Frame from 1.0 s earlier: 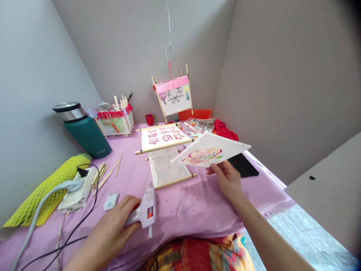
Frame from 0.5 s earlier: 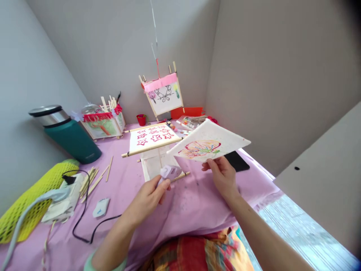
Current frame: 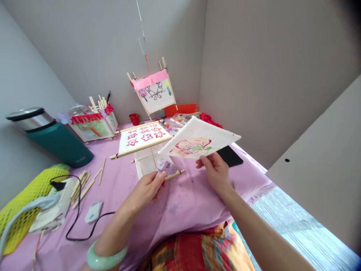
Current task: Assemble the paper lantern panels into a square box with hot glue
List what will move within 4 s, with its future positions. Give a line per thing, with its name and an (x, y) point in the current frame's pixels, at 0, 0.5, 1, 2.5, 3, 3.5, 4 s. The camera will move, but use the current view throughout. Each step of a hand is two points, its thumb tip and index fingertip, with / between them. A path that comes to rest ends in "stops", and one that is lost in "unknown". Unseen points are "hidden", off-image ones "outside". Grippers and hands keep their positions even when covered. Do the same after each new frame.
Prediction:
lavender hot glue gun: (164, 168) (162, 170) (154, 176) (127, 190) (123, 192) (122, 192) (105, 188)
left hand: (166, 171)/(165, 186) (164, 174)/(163, 189) (155, 178)/(153, 194) (127, 195)/(124, 214) (123, 198)/(117, 218) (122, 198)/(117, 218) (106, 190)/(114, 202)

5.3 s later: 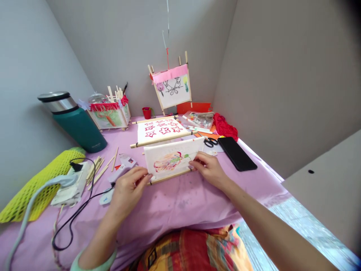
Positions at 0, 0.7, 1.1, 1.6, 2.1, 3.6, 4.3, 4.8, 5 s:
paper panel with colorful flower drawing: (173, 159) (170, 162) (170, 161) (170, 161) (171, 161) (169, 164) (166, 162) (162, 163) (161, 163)
left hand: (150, 176)/(151, 178) (151, 177)/(152, 178) (151, 177)/(152, 179) (149, 175)/(153, 176) (150, 176)/(153, 179) (153, 180)/(152, 182) stops

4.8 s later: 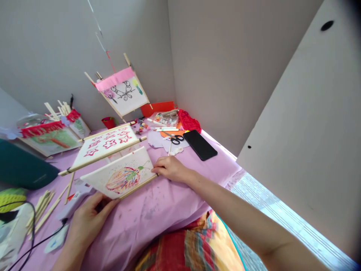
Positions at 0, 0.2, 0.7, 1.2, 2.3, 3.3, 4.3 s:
left hand: (119, 200)/(116, 197) (118, 200)/(115, 198) (116, 200)/(113, 197) (117, 199)/(116, 200) (120, 197)/(123, 193) (118, 198)/(121, 191) (118, 198)/(120, 197)
right hand: (152, 171)/(153, 174) (156, 169)/(155, 170) (156, 172)/(154, 172) (155, 173)/(155, 174) (148, 182)/(142, 177) (147, 182)/(142, 177) (149, 178)/(145, 171)

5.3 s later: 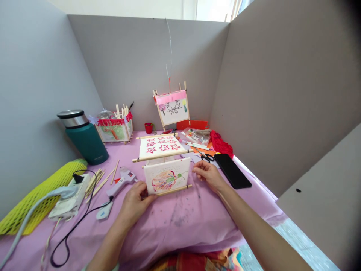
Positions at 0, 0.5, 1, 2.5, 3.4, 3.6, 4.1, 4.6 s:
left hand: (154, 194)/(154, 190) (139, 194)/(142, 192) (169, 215)/(175, 211) (170, 215)/(170, 226) (150, 195)/(150, 196) (150, 194)/(149, 197) (150, 194)/(149, 199) (150, 195)/(150, 196)
right hand: (193, 169)/(195, 168) (203, 164)/(204, 171) (171, 211)/(177, 213) (174, 207)/(176, 215) (186, 183)/(187, 183) stops

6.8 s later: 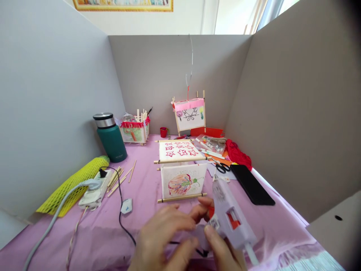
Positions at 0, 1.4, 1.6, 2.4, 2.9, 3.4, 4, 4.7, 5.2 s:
lavender hot glue gun: hidden (188, 179) (188, 179) (194, 179) (199, 179) (204, 178) (210, 178) (215, 178) (219, 178)
paper panel with colorful flower drawing: (183, 181) (173, 183) (173, 183) (177, 184) (179, 183) (180, 182) stops
left hand: (192, 233)/(196, 227) (166, 174)/(167, 175) stops

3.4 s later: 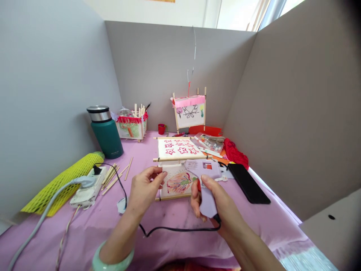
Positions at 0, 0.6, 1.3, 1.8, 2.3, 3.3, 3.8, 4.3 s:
lavender hot glue gun: (205, 178) (212, 178) (218, 178) (222, 177) (225, 178) (232, 177) (233, 177) (222, 187)
right hand: (201, 174)/(194, 196) (207, 175)/(201, 195) (213, 174)/(208, 194) (217, 174)/(213, 194) (220, 173)/(217, 193) (227, 173)/(224, 192) (228, 172)/(226, 192) (214, 191)/(218, 209)

